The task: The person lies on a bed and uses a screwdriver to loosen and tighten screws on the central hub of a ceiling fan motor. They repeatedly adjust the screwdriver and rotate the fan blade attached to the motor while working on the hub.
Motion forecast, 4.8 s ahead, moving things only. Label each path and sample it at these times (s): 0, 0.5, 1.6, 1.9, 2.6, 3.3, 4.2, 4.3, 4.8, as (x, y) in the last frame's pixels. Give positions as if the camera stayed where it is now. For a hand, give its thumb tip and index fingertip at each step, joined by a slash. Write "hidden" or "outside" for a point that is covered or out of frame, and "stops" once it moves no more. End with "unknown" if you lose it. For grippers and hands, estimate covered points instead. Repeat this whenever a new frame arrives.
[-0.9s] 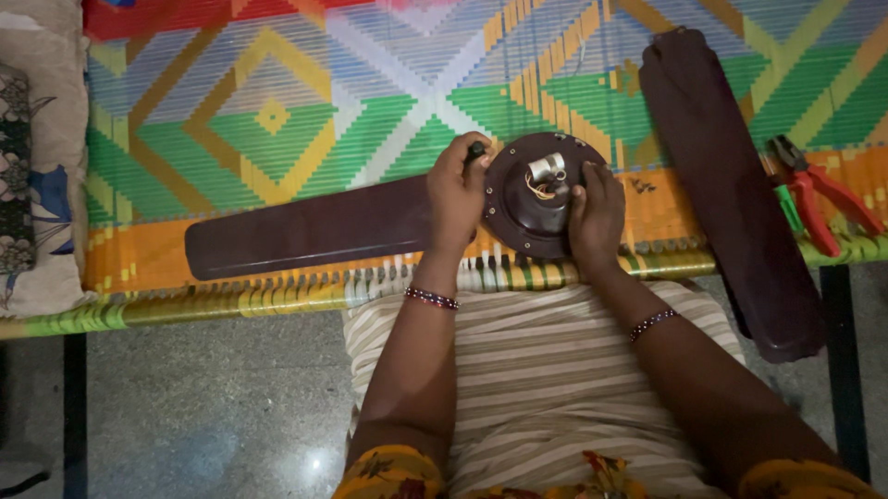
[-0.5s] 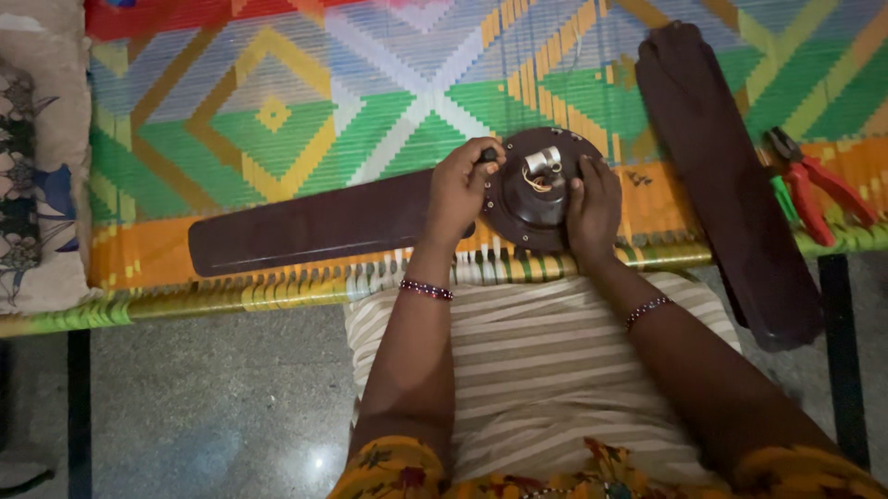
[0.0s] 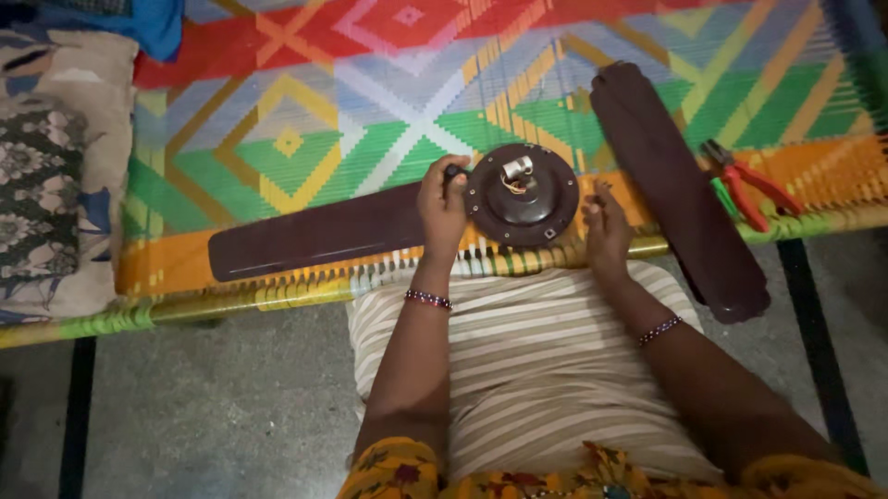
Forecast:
black-handled screwdriver: (452, 173) (537, 255) (598, 241) (600, 242) (477, 293) (477, 303) (614, 209) (609, 209) (605, 201)
brown fan blade with attached motor hub: (372, 225) (372, 225) (372, 225) (372, 225) (372, 225) (372, 225) (368, 228) (366, 230) (365, 255)
left hand: (462, 172)/(461, 160) (546, 270)/(543, 247) (430, 198)/(414, 170) (433, 194)/(413, 168) (455, 148)/(455, 134) (416, 157)/(431, 148) (431, 195)/(425, 185) (431, 191)/(427, 183) (427, 199)/(431, 200)
right hand: (594, 205)/(598, 186) (530, 265)/(532, 249) (602, 219)/(582, 227) (587, 232)/(590, 233) (469, 306)/(455, 297) (466, 314)/(457, 302) (599, 208)/(606, 210) (597, 206)/(600, 210) (594, 200)/(595, 199)

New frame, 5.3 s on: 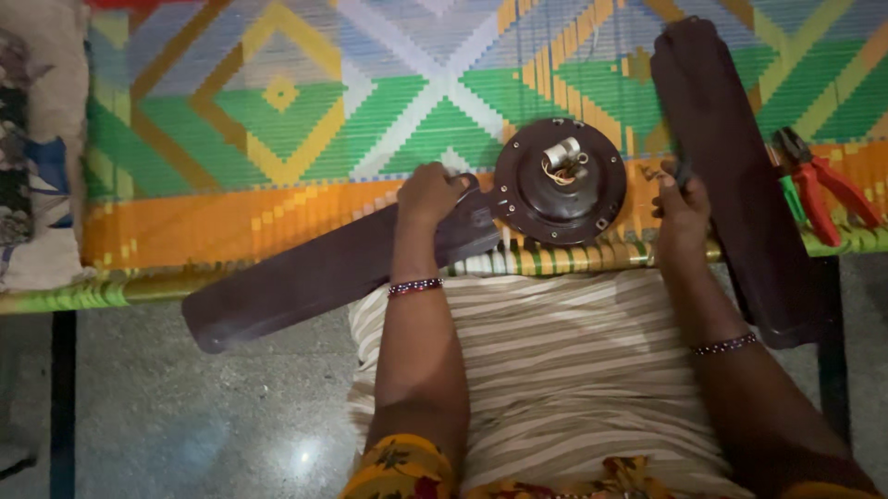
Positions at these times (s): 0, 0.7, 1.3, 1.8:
black-handled screwdriver: (681, 183) (607, 190) (562, 164) (550, 172)
left hand: (467, 182)/(450, 180) (474, 185)/(483, 175) (476, 185)/(470, 186) (474, 184)/(469, 183)
right hand: (666, 180)/(667, 169) (595, 204)/(599, 181) (559, 167)/(581, 135) (552, 176)/(566, 153)

